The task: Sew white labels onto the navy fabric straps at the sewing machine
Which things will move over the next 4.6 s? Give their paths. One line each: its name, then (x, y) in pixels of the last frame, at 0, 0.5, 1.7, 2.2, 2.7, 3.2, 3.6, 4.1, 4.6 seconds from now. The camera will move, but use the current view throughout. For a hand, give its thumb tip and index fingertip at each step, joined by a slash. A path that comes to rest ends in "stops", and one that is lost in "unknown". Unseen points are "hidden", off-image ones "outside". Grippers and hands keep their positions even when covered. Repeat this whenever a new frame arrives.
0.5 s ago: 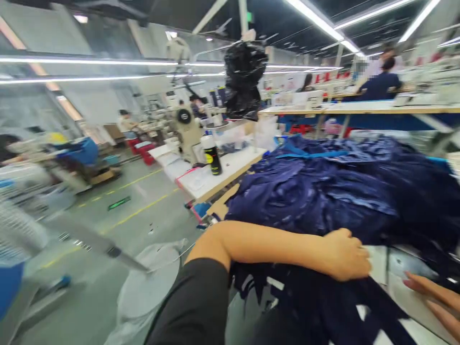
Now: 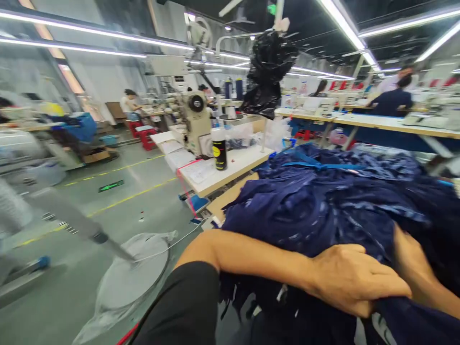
bunch of navy fabric straps: (406, 321) (319, 245) (366, 315) stops
navy fabric strap: hidden hidden outside (454, 293) outside outside outside (448, 282) outside
white label: hidden hidden hidden outside outside outside (431, 301) (446, 316) outside
left hand: (377, 301)/(397, 301) (371, 248)/(371, 260) outside outside outside outside outside outside outside
right hand: (380, 222)/(359, 235) (392, 200)/(384, 200) outside outside outside outside outside/(447, 306) outside outside

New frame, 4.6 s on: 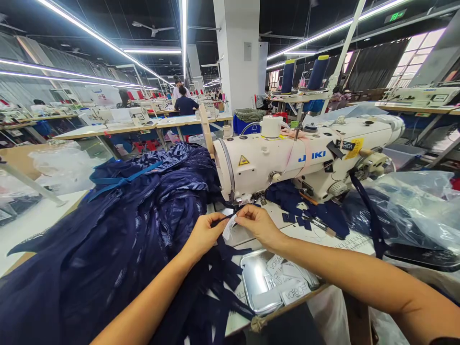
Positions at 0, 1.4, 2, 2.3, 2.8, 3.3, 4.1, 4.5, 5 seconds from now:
navy fabric strap: (224, 222) (241, 212) (237, 225) (238, 228) (239, 227) (240, 227) (236, 230) (238, 217) (237, 215)
small navy fabric tab: hidden hidden (250, 224) (245, 227) (244, 226) (244, 227) (238, 230) (240, 219) (240, 217)
left hand: (233, 218)/(232, 226) (239, 220)/(236, 224) (235, 232)/(233, 235) (233, 232)/(231, 236) (237, 232)/(236, 234) (238, 231)/(239, 230) (231, 236)/(229, 239) (240, 231)/(242, 232) (241, 227)/(243, 228)
right hand: (233, 219)/(239, 219) (279, 191)/(279, 194) (258, 218)/(252, 218) (244, 227)/(246, 224) (245, 222)/(246, 227) (245, 221)/(246, 226) (250, 234)/(242, 232) (252, 219)/(240, 217) (255, 217)/(240, 214)

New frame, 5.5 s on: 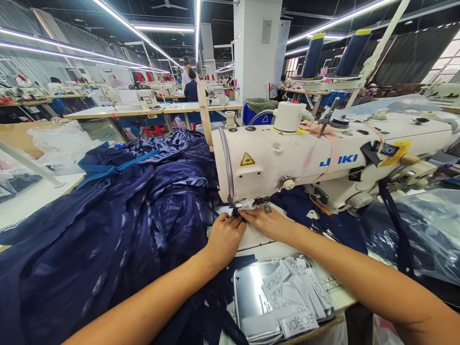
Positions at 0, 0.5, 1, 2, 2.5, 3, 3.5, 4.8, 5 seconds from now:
left hand: (241, 226)/(241, 229) (238, 226)/(240, 228) (221, 238)/(236, 226) (224, 234)/(237, 227) (222, 234)/(236, 225) (217, 225)/(234, 217) (221, 220)/(224, 210) (224, 210)/(231, 208) (223, 212)/(229, 210)
right hand: (253, 219)/(239, 213) (249, 220)/(240, 213) (246, 234)/(238, 220) (249, 231)/(239, 225) (247, 231)/(239, 224) (246, 230)/(238, 217) (247, 231)/(249, 219) (249, 227)/(247, 229) (253, 222)/(249, 224)

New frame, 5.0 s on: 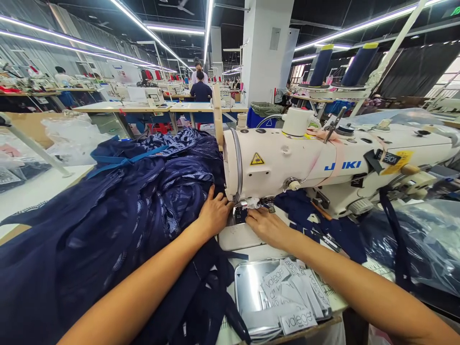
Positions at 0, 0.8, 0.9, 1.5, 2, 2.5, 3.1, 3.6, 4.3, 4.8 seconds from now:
navy fabric strap: hidden (266, 229) (251, 232) (236, 239) (237, 229) (242, 230) (234, 248) (235, 249) (224, 225) (241, 228)
white label: hidden hidden hidden (267, 297) (278, 249) (282, 255) (242, 233) (243, 235) hidden hidden
left hand: (226, 209)/(232, 208) (259, 224)/(263, 228) (255, 227)/(254, 229) (243, 233)/(241, 235) (244, 228)/(244, 233) (251, 228)/(244, 231) (247, 232)/(244, 235) (249, 235)/(245, 238) (239, 225)/(236, 230) (238, 233)/(235, 237)
right hand: (255, 221)/(251, 223) (257, 217)/(258, 216) (258, 214)/(257, 214) (271, 288)/(275, 292) (278, 237)/(280, 242) (271, 231)/(285, 244) (257, 227)/(248, 237) (248, 228)/(252, 234) (287, 204)/(283, 204) (296, 197)/(292, 202)

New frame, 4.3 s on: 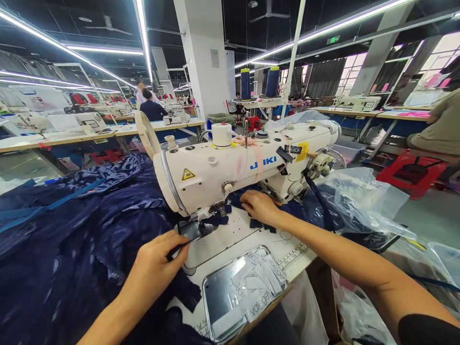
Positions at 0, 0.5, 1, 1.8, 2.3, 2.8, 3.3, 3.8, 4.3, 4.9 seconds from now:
navy fabric strap: (178, 248) (204, 244) (202, 249) (206, 246) (207, 246) (204, 244) (205, 234) (205, 231) (204, 229) (196, 235)
small navy fabric tab: hidden hidden (213, 243) (211, 244) (210, 247) (206, 247) (209, 237) (209, 234) (210, 231) (200, 234)
left hand: (193, 243)/(193, 248) (201, 250)/(201, 255) (199, 258)/(197, 264) (201, 254)/(202, 255) (201, 255)/(203, 256) (200, 264)/(201, 262) (207, 252)/(208, 251) (207, 246)/(209, 246) (206, 242)/(208, 242) (182, 244)/(197, 231)
right hand: (243, 207)/(240, 207) (250, 198)/(250, 203) (212, 248)/(214, 240) (212, 240)/(213, 245) (212, 247)/(207, 248) (216, 245)/(209, 245) (220, 232)/(207, 232) (219, 229)/(207, 229) (217, 227)/(207, 227) (210, 247)/(206, 238)

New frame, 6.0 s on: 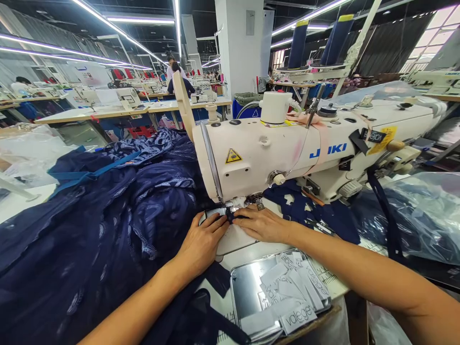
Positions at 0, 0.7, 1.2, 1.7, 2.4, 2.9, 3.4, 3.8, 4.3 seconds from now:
navy fabric strap: (229, 217) (225, 216) (226, 214) (225, 216) (226, 215) (224, 214) (213, 206) (206, 206) (218, 201)
left hand: (214, 235)/(231, 226) (214, 225)/(225, 214) (218, 218)/(223, 212) (218, 218)/(224, 212) (218, 216)/(224, 211) (219, 213)/(222, 210) (207, 214)/(207, 219) (205, 227)/(207, 224) (218, 209)/(217, 214)
right hand: (241, 226)/(233, 223) (239, 225)/(233, 212) (252, 229)/(249, 224) (254, 223)/(249, 227) (249, 228)/(244, 232) (244, 226)/(242, 230) (248, 212)/(243, 212) (251, 213)/(243, 212) (249, 211)/(238, 209)

